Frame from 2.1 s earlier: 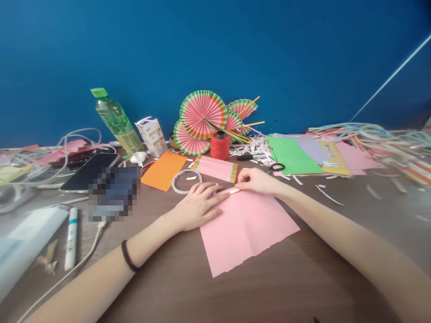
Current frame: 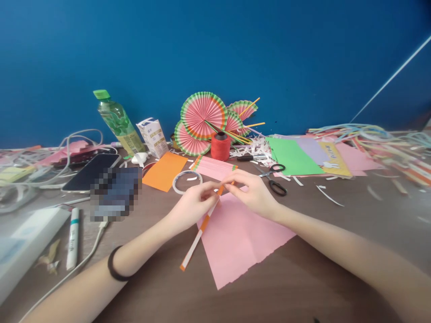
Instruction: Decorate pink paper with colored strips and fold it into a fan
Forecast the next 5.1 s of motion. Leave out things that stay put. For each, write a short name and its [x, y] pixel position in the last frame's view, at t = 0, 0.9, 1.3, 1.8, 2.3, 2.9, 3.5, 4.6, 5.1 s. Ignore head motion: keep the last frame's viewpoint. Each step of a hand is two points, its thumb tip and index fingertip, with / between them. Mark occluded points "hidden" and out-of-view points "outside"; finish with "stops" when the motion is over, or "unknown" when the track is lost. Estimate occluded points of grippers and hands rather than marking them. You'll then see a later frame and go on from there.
orange paper strip: [205, 222] [199, 230] [197, 230] [195, 230] [207, 229] [218, 189] [224, 189] [217, 192] [218, 190]
left hand: [216, 196]/[225, 191] [217, 196]/[223, 198] [217, 196]/[224, 200] [218, 196]/[225, 201] [216, 191]/[218, 200] [216, 192]/[221, 197] [219, 194]/[223, 203] [219, 193]/[221, 198] [220, 194]/[224, 202]
right hand: [228, 185]/[221, 188] [226, 192]/[221, 199] [227, 191]/[223, 200] [227, 192]/[223, 200] [264, 150]/[260, 154] [265, 150]/[259, 150] [228, 181]/[229, 186] [251, 152]/[250, 155] [226, 191]/[221, 197]

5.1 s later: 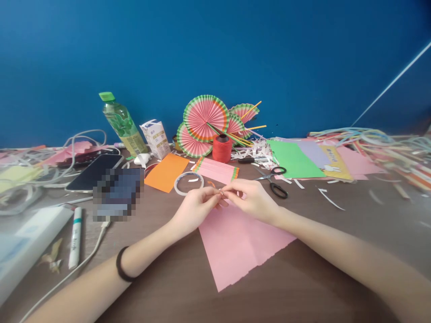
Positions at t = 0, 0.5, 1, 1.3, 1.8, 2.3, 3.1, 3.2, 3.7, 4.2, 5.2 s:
orange paper strip: [220, 192] [220, 195] [221, 195] [222, 194] [220, 188] [215, 184] [225, 184] [226, 185] [222, 185] [224, 186] [226, 186]
left hand: [222, 195]/[225, 204] [219, 200]/[227, 202] [219, 200]/[227, 201] [220, 199]/[227, 199] [218, 193]/[223, 199] [217, 189]/[222, 192] [225, 195]/[227, 200] [225, 196]/[226, 202] [218, 195]/[219, 203] [216, 195]/[216, 192] [218, 196]/[220, 201]
right hand: [227, 193]/[223, 198] [228, 195]/[224, 201] [228, 195]/[223, 199] [231, 191]/[226, 195] [267, 152]/[264, 154] [266, 154]/[260, 154] [228, 181]/[218, 184] [229, 179]/[219, 182] [225, 189]/[219, 190] [224, 191]/[226, 194] [225, 193]/[225, 198]

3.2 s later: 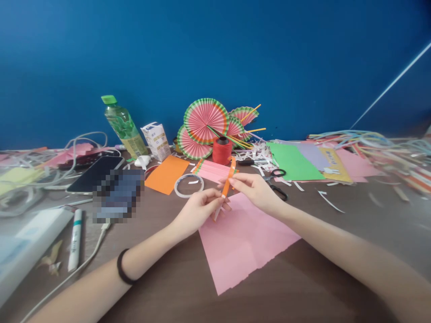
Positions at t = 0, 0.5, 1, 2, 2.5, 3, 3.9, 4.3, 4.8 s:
left hand: [225, 198]/[226, 204] [218, 198]/[219, 206] [216, 197]/[216, 195] [218, 198]/[221, 203] [220, 197]/[219, 203] [219, 198]/[219, 202] [216, 201]/[219, 205] [216, 200]/[218, 205] [210, 193]/[211, 198]
right hand: [229, 181]/[220, 184] [225, 191]/[219, 192] [224, 194]/[226, 197] [226, 196]/[225, 201] [227, 196]/[226, 202] [227, 197]/[224, 201] [226, 200]/[227, 206] [227, 198]/[224, 201] [231, 189]/[229, 193]

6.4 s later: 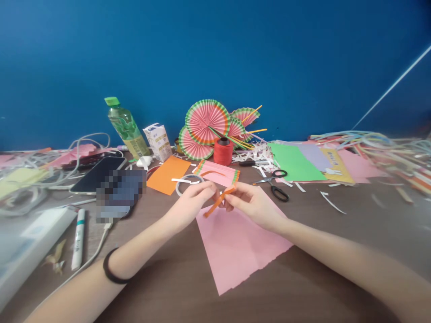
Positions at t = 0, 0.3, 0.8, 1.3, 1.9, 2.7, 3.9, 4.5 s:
orange paper strip: [229, 191] [229, 190] [224, 193] [226, 205] [220, 197] [222, 203] [225, 196] [226, 199]
left hand: [217, 188]/[217, 202] [219, 196]/[221, 208] [215, 203]/[208, 209] [211, 202]/[207, 210] [207, 199]/[203, 207] [196, 206]/[198, 207] [198, 204]/[197, 204] [198, 204]/[195, 207]
right hand: [225, 198]/[224, 200] [226, 197]/[225, 198] [240, 180]/[233, 189] [238, 185]/[237, 191] [237, 199]/[240, 202] [242, 205]/[248, 209] [252, 192]/[253, 194] [250, 196]/[260, 198]

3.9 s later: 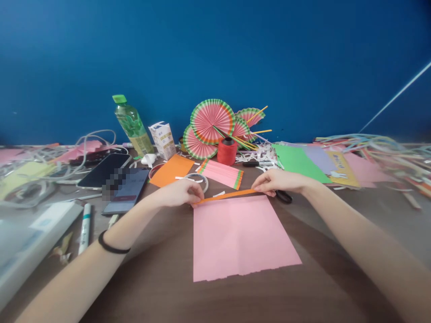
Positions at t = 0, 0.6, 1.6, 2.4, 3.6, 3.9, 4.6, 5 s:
orange paper strip: [229, 195] [229, 198] [228, 201] [228, 201] [230, 199] [231, 199] [234, 196] [241, 185]
left hand: [201, 202]/[201, 202] [202, 202]/[198, 204] [199, 201]/[199, 204] [197, 201]/[198, 203] [196, 202]/[206, 205] [196, 202]/[206, 205] [207, 212]/[217, 202] [221, 216]/[218, 201]
right hand: [256, 192]/[256, 194] [253, 196]/[264, 198] [250, 201]/[264, 201] [252, 201]/[264, 202] [252, 198]/[263, 200] [252, 199]/[263, 200] [256, 192]/[265, 195] [258, 177]/[268, 181]

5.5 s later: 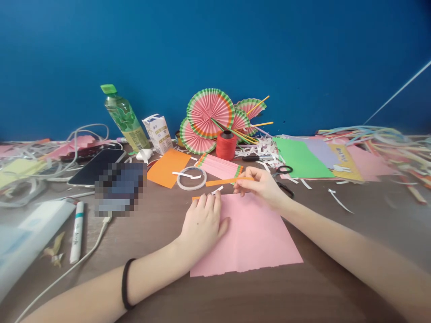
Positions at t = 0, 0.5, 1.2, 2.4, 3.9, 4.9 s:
orange paper strip: [225, 181] [226, 194] stops
left hand: [227, 220]/[220, 195] [234, 229]/[221, 203] [232, 229]/[219, 207] [233, 229]/[218, 205] [233, 226]/[222, 201] [232, 226]/[220, 200]
right hand: [238, 182]/[252, 183] [241, 186]/[253, 187] [245, 185]/[257, 186] [244, 186]/[256, 187] [245, 185]/[259, 186] [249, 188]/[257, 188]

